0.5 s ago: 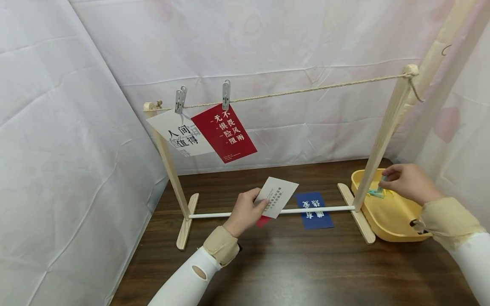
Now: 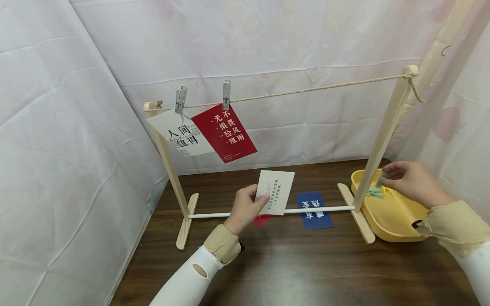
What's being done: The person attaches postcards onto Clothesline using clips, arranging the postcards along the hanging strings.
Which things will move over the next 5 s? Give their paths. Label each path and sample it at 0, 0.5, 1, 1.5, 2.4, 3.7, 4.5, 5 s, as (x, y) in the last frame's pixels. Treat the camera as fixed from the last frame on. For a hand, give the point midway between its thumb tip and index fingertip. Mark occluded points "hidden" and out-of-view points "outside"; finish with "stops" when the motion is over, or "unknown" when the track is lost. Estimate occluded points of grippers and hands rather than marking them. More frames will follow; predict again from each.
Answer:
white postcard with small text: (275, 192) (274, 187) (274, 179) (274, 171) (274, 157) (271, 141) (272, 133) (272, 130)
light blue clothespin: (381, 178) (383, 177) (379, 175) (369, 174) (356, 173) (341, 161) (335, 141) (334, 129)
left hand: (269, 195) (271, 189) (271, 183) (271, 175) (270, 161) (268, 144) (268, 137) (268, 134)
right hand: (383, 178) (385, 175) (382, 174) (372, 175) (359, 174) (342, 162) (338, 143) (339, 129)

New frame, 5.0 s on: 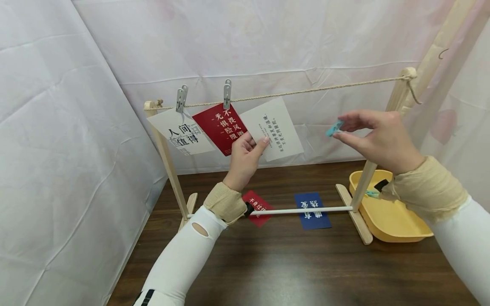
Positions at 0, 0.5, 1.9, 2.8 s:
light blue clothespin: (334, 129) (327, 117) (295, 91) (279, 89)
right hand: (338, 129) (331, 116) (302, 88) (281, 77)

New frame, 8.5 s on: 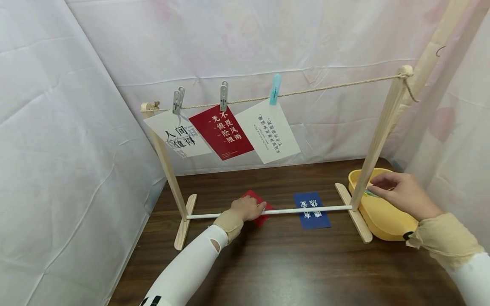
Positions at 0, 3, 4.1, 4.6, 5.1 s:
red postcard with two lines of white text: (257, 207) (252, 191) (253, 188) (255, 186) (256, 183)
light blue clothespin: (371, 193) hidden (381, 185) (384, 181) (388, 180)
left hand: (259, 208) (241, 188) (246, 182) (250, 179) (251, 178)

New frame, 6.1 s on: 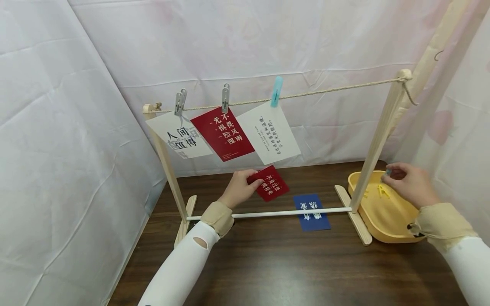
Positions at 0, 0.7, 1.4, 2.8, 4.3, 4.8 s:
red postcard with two lines of white text: (269, 184) (284, 186) (296, 187) (306, 164) (320, 134) (325, 128)
light blue clothespin: (388, 173) (387, 170) (383, 164) (370, 145) (362, 113) (363, 99)
left hand: (263, 180) (276, 182) (288, 183) (298, 158) (310, 127) (315, 120)
right hand: (386, 174) (388, 169) (385, 166) (374, 145) (368, 111) (370, 94)

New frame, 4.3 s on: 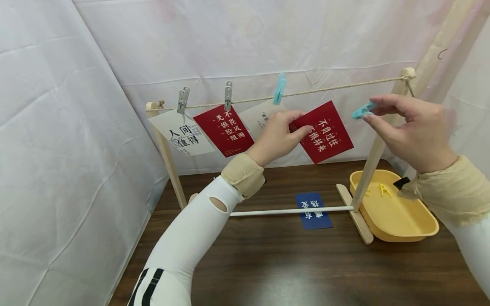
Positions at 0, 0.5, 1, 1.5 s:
red postcard with two lines of white text: (322, 132) (327, 126) (325, 124) (323, 121)
light blue clothespin: (364, 110) (365, 97) (367, 84) (351, 74)
left hand: (312, 124) (318, 118) (317, 114) (315, 110)
right hand: (370, 109) (373, 92) (376, 74) (363, 60)

